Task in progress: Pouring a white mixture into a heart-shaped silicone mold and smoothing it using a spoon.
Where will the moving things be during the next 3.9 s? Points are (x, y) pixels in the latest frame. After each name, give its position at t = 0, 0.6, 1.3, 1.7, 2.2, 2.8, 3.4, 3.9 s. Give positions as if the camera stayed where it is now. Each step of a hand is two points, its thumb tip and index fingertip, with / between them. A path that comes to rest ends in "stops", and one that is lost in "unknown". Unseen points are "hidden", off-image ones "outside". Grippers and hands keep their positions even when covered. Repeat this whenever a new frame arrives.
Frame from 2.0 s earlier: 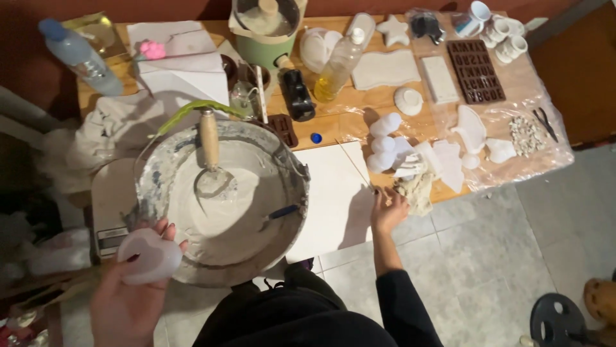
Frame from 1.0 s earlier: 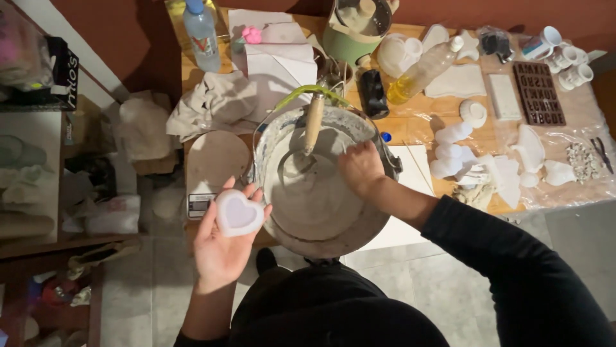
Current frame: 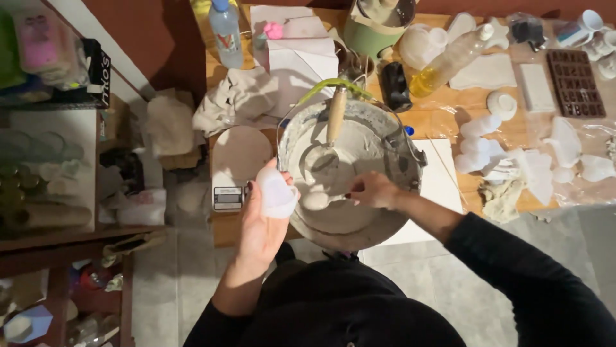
heart-shaped silicone mold: (277, 194) (319, 171) (365, 166) (365, 162) (369, 160) (374, 158) (363, 158) (341, 156)
blue-handled spoon: (341, 197) (425, 169) (441, 136) (448, 127) (455, 156) (466, 165) (470, 144) (466, 130)
left hand: (249, 181)/(273, 161) (297, 156)/(318, 144) (339, 145)/(372, 135) (339, 142)/(372, 132) (338, 136)/(375, 123) (338, 132)/(378, 120) (330, 132)/(372, 117) (305, 133)/(339, 124)
right hand: (349, 196)/(352, 195) (443, 169)/(440, 166) (464, 129)/(460, 116) (475, 119)/(479, 111) (505, 155)/(517, 156) (520, 156)/(524, 162) (518, 144)/(534, 141) (503, 135)/(506, 120)

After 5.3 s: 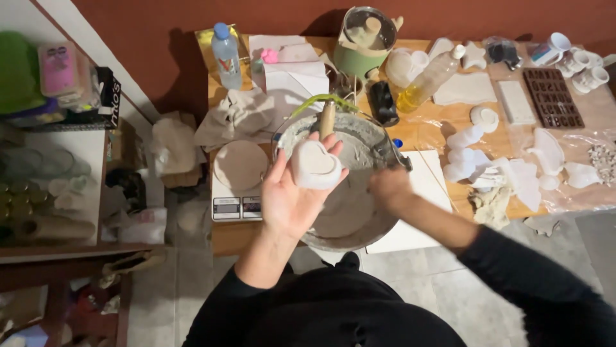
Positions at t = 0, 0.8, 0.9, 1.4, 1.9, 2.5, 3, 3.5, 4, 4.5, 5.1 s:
heart-shaped silicone mold: (316, 165) (340, 164) (350, 171) (424, 193) (451, 217) (453, 221) (453, 232) (426, 245) (455, 221) (406, 243) (393, 217)
left hand: (282, 150)/(316, 133) (313, 151)/(341, 131) (322, 155)/(351, 135) (390, 188)/(400, 180) (416, 205)/(432, 199) (419, 216)/(436, 207) (416, 205)/(433, 206) (390, 209)/(407, 213) (458, 253)/(440, 195) (400, 259)/(395, 233) (386, 234)/(377, 213)
right hand: (378, 197)/(379, 191) (396, 203)/(397, 154) (388, 193)/(380, 165) (447, 192)/(432, 179) (471, 197)/(446, 188) (478, 216)/(447, 202) (479, 214)/(444, 203) (448, 215)/(421, 212) (476, 223)/(455, 219) (427, 245)/(411, 239) (393, 237)/(400, 207)

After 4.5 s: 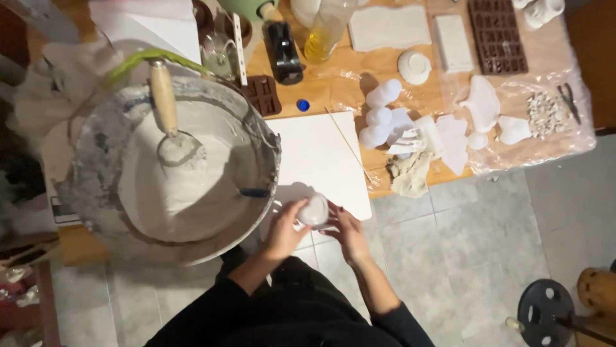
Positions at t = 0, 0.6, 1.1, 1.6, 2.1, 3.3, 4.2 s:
heart-shaped silicone mold: (314, 210) (303, 181) (305, 176) (304, 172) (300, 178) stops
blue-handled spoon: (248, 192) (248, 192) (248, 192) (248, 192) (248, 192) (240, 173) (308, 157)
left hand: (312, 226)/(306, 199) (299, 198)/(289, 176) (300, 196)/(284, 170) (301, 192)/(286, 167) (290, 223)/(283, 207) (166, 237)/(184, 246) (142, 247)/(172, 250)
right hand: (342, 209)/(328, 203) (309, 201)/(317, 167) (314, 201)/(320, 162) (311, 193)/(318, 160) (318, 174)/(323, 152) (251, 169)/(248, 169) (336, 157)/(323, 152)

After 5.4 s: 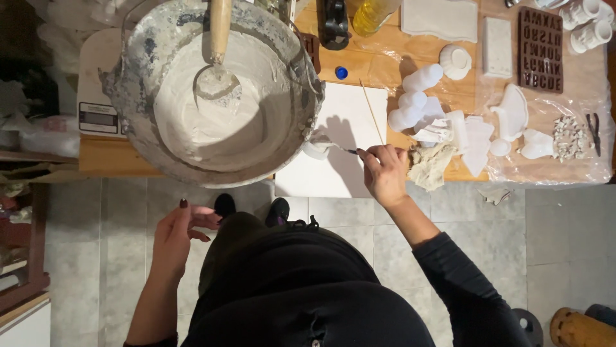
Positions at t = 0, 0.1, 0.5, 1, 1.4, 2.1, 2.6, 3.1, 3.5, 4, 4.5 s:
blue-handled spoon: (346, 150) (346, 151) (349, 152) (361, 155) (377, 135) (274, 110) stops
thin wooden skewer: (372, 114) (372, 114) (372, 114) (372, 114) (372, 114) (372, 114) (372, 114) (372, 114) (345, 122) (392, 125) (390, 123)
left hand: (184, 202)/(210, 211) (184, 201)/(210, 212) (185, 199)/(212, 209) (183, 196)/(210, 207) (176, 194)/(203, 206) (211, 195)/(225, 206) (221, 199)/(231, 210) (224, 199)/(234, 211) (226, 203)/(236, 213) (231, 204)/(240, 212) (275, 187)/(280, 189)
right hand: (367, 161)/(358, 151) (368, 162)/(358, 152) (369, 164)/(359, 153) (376, 165)/(374, 159) (394, 149)/(389, 140) (350, 163)/(341, 155) (360, 195)/(331, 188) (353, 194)/(328, 190) (349, 170)/(354, 167) (389, 158)/(393, 161) (379, 193)/(374, 199)

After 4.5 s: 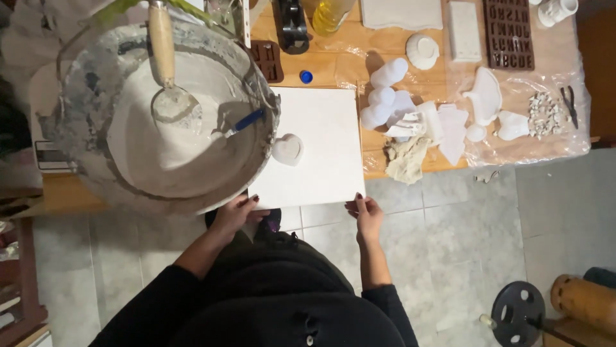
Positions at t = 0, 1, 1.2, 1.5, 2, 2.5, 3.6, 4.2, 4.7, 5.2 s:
heart-shaped silicone mold: (287, 148) (287, 148) (287, 148) (288, 155) (286, 161) (300, 171) (297, 164) (297, 164) (267, 203) outside
blue-handled spoon: (238, 126) (238, 126) (238, 126) (238, 126) (238, 126) (238, 126) (238, 126) (238, 126) (238, 126) (219, 133)
left hand: (255, 201)/(261, 202) (246, 210)/(239, 219) (267, 196)/(257, 186) (277, 174)/(266, 152) (276, 180)/(265, 160) (287, 182)/(282, 157) (292, 180)/(286, 153) (294, 183)/(289, 156) (252, 189)/(281, 184) outside/(28, 107)
right hand: (360, 196)/(355, 202) (342, 204)/(340, 215) (335, 177)/(330, 178) (317, 144)/(307, 141) (314, 167)/(309, 159) (302, 196)/(320, 173) (300, 183)/(311, 165) (300, 183)/(312, 166) (293, 219)/(294, 186) (239, 126)/(241, 117)

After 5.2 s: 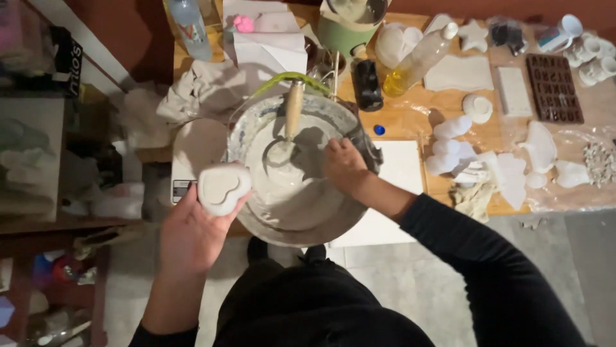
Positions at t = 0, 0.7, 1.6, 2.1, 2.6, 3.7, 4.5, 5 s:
heart-shaped silicone mold: (223, 188) (250, 146) (296, 143) (309, 145) (316, 143) (318, 153) (308, 147) (247, 132)
blue-handled spoon: (328, 178) (304, 185) (391, 112) (364, 149) (358, 166) (362, 174) (384, 140) (347, 150)
left hand: (194, 182)/(223, 163) (218, 132)/(247, 123) (260, 114)/(296, 117) (265, 110)/(307, 116) (270, 109)/(312, 115) (275, 119)/(318, 128) (262, 115)/(307, 126) (199, 108)/(245, 112)
right hand: (335, 169)/(335, 162) (312, 177)/(314, 174) (459, 89)/(444, 101) (400, 155)/(405, 150) (388, 187)/(403, 182) (387, 187)/(401, 185) (414, 153)/(418, 147) (363, 147)/(360, 144)

